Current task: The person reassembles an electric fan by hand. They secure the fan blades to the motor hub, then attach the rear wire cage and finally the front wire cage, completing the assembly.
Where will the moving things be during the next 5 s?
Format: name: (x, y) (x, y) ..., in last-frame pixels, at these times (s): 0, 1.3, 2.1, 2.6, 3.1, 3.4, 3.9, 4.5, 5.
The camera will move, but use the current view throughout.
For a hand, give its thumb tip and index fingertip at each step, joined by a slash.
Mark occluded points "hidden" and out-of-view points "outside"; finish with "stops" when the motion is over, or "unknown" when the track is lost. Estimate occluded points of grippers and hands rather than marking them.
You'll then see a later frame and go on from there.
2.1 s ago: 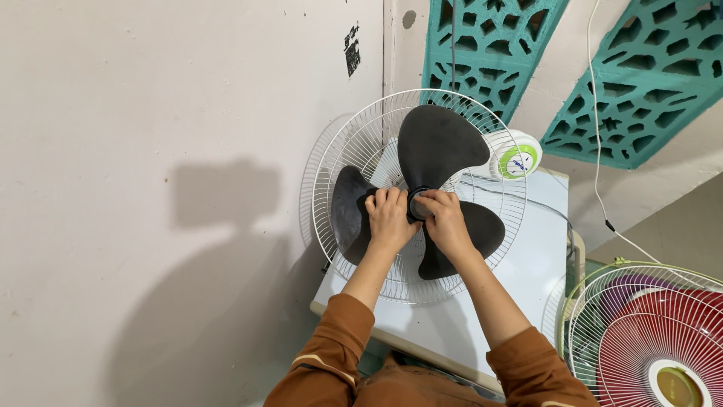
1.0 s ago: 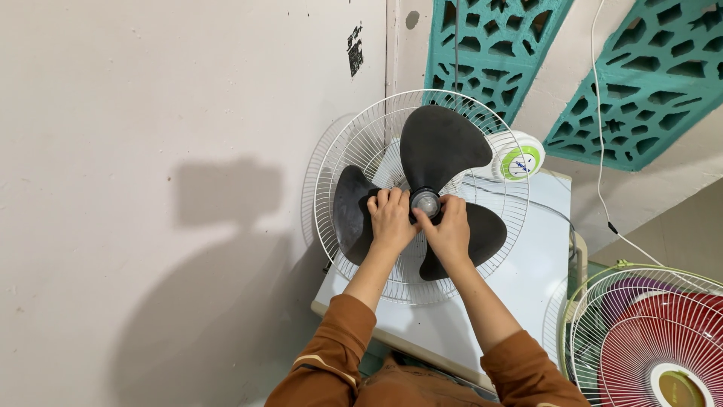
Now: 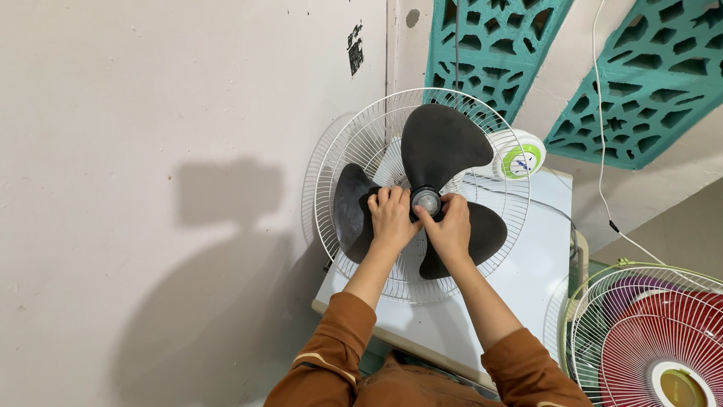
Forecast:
right hand: (419, 210)/(443, 203) (418, 212)/(436, 200) (438, 205)/(446, 193) (415, 209)/(439, 204) (430, 217)/(427, 197) (442, 201)/(444, 188) (416, 211)/(437, 205) (432, 216)/(421, 198) (412, 208)/(438, 208)

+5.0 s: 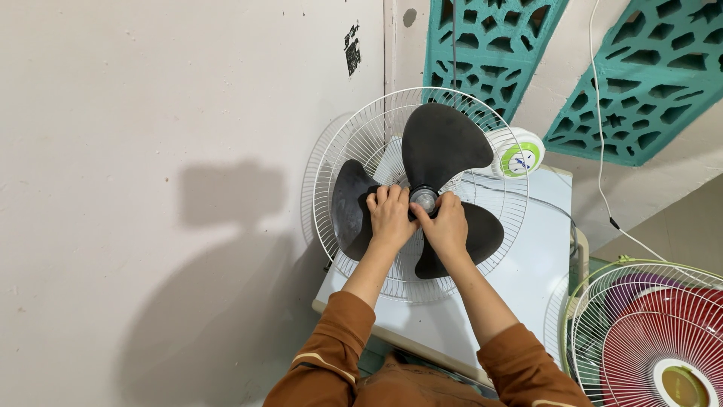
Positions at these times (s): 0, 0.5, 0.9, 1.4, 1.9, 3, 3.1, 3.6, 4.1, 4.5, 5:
right hand: (412, 207)/(438, 207) (419, 212)/(433, 197) (434, 212)/(423, 195) (413, 204)/(437, 205) (420, 212)/(430, 194) (416, 210)/(428, 195) (417, 212)/(426, 194) (424, 204)/(437, 189) (416, 210)/(430, 195) (434, 211)/(418, 198) (410, 204)/(438, 201)

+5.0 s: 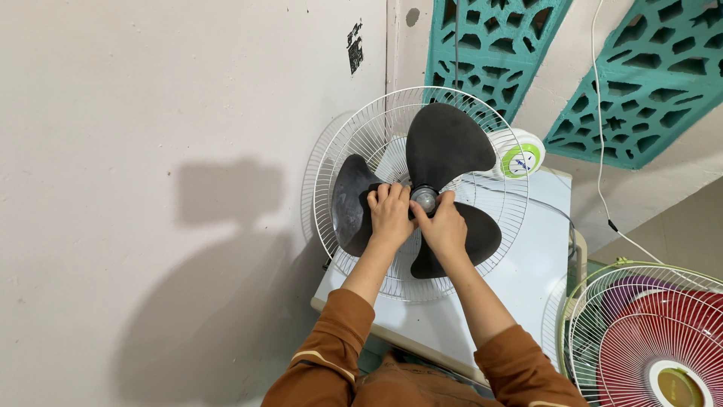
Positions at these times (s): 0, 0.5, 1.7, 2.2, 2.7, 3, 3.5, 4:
right hand: (412, 204)/(439, 201) (419, 214)/(425, 193) (413, 200)/(435, 195) (421, 212)/(422, 193) (435, 211)/(436, 185) (418, 198)/(440, 197) (414, 204)/(432, 198) (419, 211)/(424, 195)

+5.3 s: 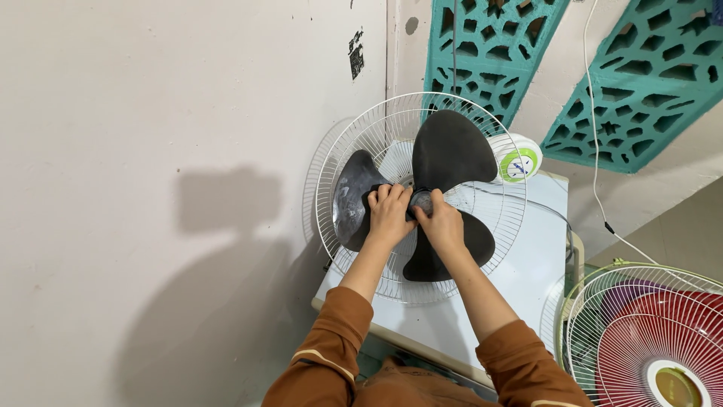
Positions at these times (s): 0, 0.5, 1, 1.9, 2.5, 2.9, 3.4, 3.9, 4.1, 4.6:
light green fan guard rim ring: (662, 362) (662, 362) (662, 362) (662, 362) (632, 374) (641, 380) (645, 371) (664, 366) (672, 369) (616, 295)
left hand: (414, 222)/(410, 188) (426, 231)/(409, 186) (536, 290)/(539, 244) (619, 380)/(627, 346) (624, 402)/(630, 365) (615, 391)/(622, 356) (594, 319)/(597, 290) (573, 277)/(567, 237) (580, 261)/(573, 247) (507, 228)/(506, 217)
right hand: (413, 208)/(432, 205) (432, 219)/(451, 199) (552, 287)/(575, 264) outside outside outside outside outside outside outside

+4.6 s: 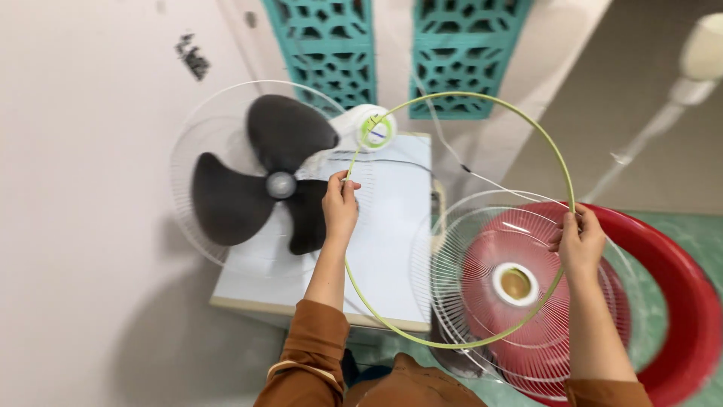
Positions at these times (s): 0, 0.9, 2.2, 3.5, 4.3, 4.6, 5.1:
light green fan guard rim ring: (458, 219) (300, 180) (294, 190) (289, 183) (291, 181) (291, 181) (304, 176)
left hand: (350, 185)/(350, 177) (212, 130)/(213, 116) (216, 112)/(228, 100) (216, 108)/(225, 102) (260, 93)/(259, 92) (261, 92)/(260, 90) (283, 85)/(281, 85)
right hand: (569, 214)/(568, 205) (406, 171)/(416, 154) (326, 86)/(319, 82) (321, 87)/(316, 83) (322, 95)/(321, 90) (323, 94)/(320, 90) (346, 92)/(344, 86)

